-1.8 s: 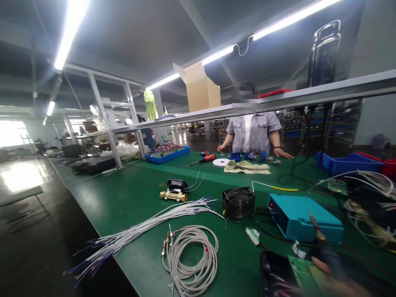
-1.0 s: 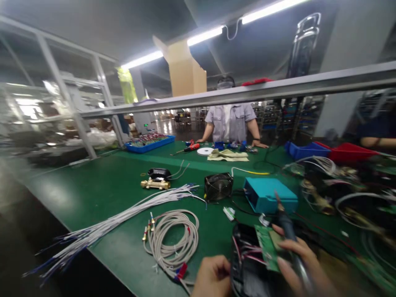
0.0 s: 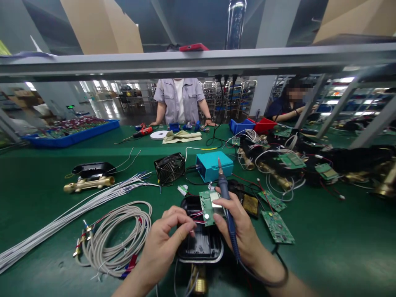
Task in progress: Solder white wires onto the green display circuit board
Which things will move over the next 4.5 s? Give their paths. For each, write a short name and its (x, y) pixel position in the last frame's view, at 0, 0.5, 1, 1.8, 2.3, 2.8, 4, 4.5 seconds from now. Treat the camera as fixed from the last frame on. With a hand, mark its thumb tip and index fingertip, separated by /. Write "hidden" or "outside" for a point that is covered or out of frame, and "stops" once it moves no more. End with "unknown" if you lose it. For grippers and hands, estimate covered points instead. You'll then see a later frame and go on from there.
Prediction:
blue soldering iron: (228, 210) (227, 210) (229, 211) (235, 216) (287, 208) (272, 209) (272, 209) (275, 205)
left hand: (192, 219)/(192, 235) (182, 221)/(186, 226) (189, 219)/(192, 231) (200, 224)/(202, 230) (201, 220)/(202, 228) stops
right hand: (216, 214)/(212, 202) (216, 212)/(211, 202) (217, 213)/(211, 203) (224, 216)/(218, 208) (300, 195)/(278, 202) (275, 195)/(263, 207) (277, 196)/(264, 205) (283, 193)/(267, 202)

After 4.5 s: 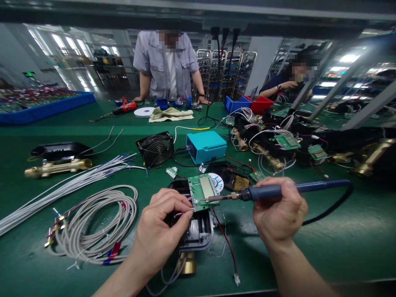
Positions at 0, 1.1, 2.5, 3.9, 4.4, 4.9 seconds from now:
blue soldering iron: (275, 191) (272, 193) (270, 193) hidden hidden (221, 184)
white wire with blue tips: hidden hidden hidden hidden (90, 148) (103, 158)
left hand: (188, 207)/(189, 218) (187, 209)/(189, 218) (188, 209)/(190, 218) (97, 165)/(95, 165) (77, 161)/(74, 164) (51, 156)/(65, 152)
right hand: (287, 178)/(265, 186) (284, 178)/(265, 187) (277, 178)/(258, 189) unknown

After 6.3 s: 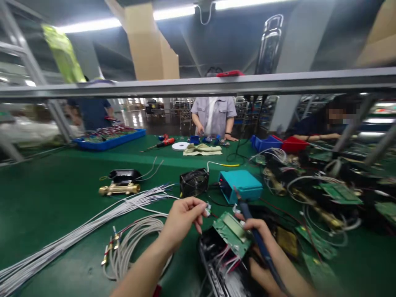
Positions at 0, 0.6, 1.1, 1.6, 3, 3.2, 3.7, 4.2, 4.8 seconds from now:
blue soldering iron: (257, 237) (253, 226) (228, 207) (235, 207) (230, 232) (246, 226) (284, 249) (279, 248) (277, 249)
green display circuit board: (233, 232) (231, 232) (228, 225) (225, 218) (217, 229) (220, 229) stops
black meter housing with brass fitting: (226, 268) (232, 273) hidden hidden (232, 282) stops
white wire with blue tips: (155, 212) (167, 215) (154, 211) (153, 213) (155, 204) (154, 204) (156, 203) stops
left hand: (213, 202)/(208, 212) (216, 212)/(211, 226) (217, 229)/(217, 227) (216, 224)/(214, 227) (203, 225)/(200, 227) stops
right hand: (245, 246)/(242, 227) (238, 218)/(230, 218) (222, 218)/(217, 222) (224, 224)/(221, 224) (216, 241)/(214, 224) (230, 219)/(226, 213) (286, 240)/(269, 235) (276, 239)/(259, 236) (273, 238)/(257, 236)

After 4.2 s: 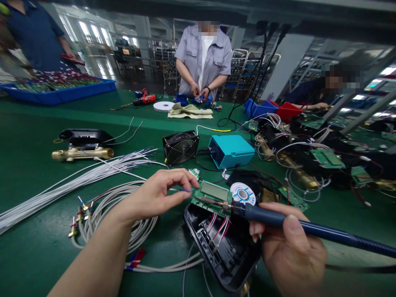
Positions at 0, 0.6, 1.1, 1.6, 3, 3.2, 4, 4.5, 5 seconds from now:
blue soldering iron: (291, 223) (288, 223) (298, 223) (264, 217) hidden hidden (259, 214) (303, 219) (290, 215)
white wire with blue tips: (124, 171) (125, 171) (123, 170) (122, 172) (92, 179) (91, 183) (104, 178) (110, 179) (111, 178)
left hand: (190, 192)/(189, 196) (190, 192)/(189, 197) (189, 192)/(189, 197) (191, 192)/(188, 196) (197, 201)/(192, 191) (197, 194)/(191, 192) (188, 199)/(184, 202) (188, 195)/(185, 199) (188, 195)/(185, 199)
right hand: (286, 211)/(264, 207) (283, 211)/(260, 208) (302, 212)/(277, 204) (244, 210)/(245, 198) unknown

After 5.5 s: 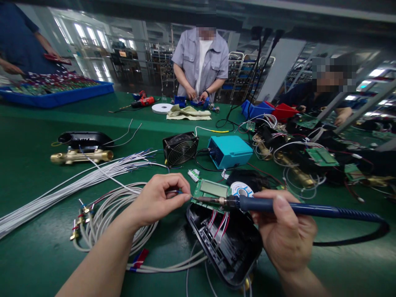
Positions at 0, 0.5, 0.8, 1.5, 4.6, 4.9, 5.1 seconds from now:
blue soldering iron: (282, 207) (291, 206) (273, 198) (261, 201) (291, 181) stops
green display circuit board: (211, 196) (211, 196) (211, 196) (216, 195) (213, 204) (215, 203) (216, 202)
black meter housing with brass fitting: (223, 242) (223, 242) (223, 242) (223, 242) (218, 241) (219, 231) (219, 225)
white wire with blue tips: (113, 179) (113, 178) (111, 179) (115, 180) (127, 178) stops
small green connector board with lead: (194, 174) (194, 174) (194, 174) (194, 174) (194, 174) (197, 178) (196, 182)
left hand: (188, 195)/(187, 200) (189, 194)/(186, 199) (187, 196)/(186, 200) (192, 192)/(190, 198) (184, 185)/(189, 174) (193, 184)/(199, 177) (193, 183)/(194, 182)
right hand: (274, 193)/(256, 199) (288, 193)/(268, 197) (254, 191)/(251, 178) (237, 195)/(236, 183) (237, 233)/(228, 207) unknown

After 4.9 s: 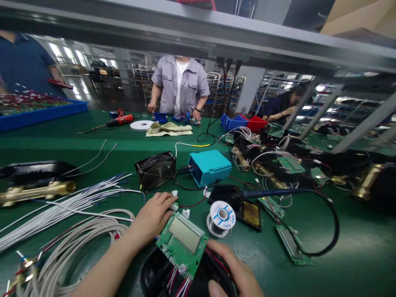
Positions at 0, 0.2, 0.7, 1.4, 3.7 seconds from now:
green display circuit board: (187, 236) (188, 235) (194, 229) (194, 229) hidden
black meter housing with brass fitting: (188, 277) (188, 268) (197, 274) hidden hidden
small green connector board with lead: (174, 202) (172, 208) (155, 203) (140, 233) hidden
left hand: (171, 209)/(178, 199) (170, 208)/(172, 206) (164, 199)/(167, 199) (165, 213)/(168, 203) unknown

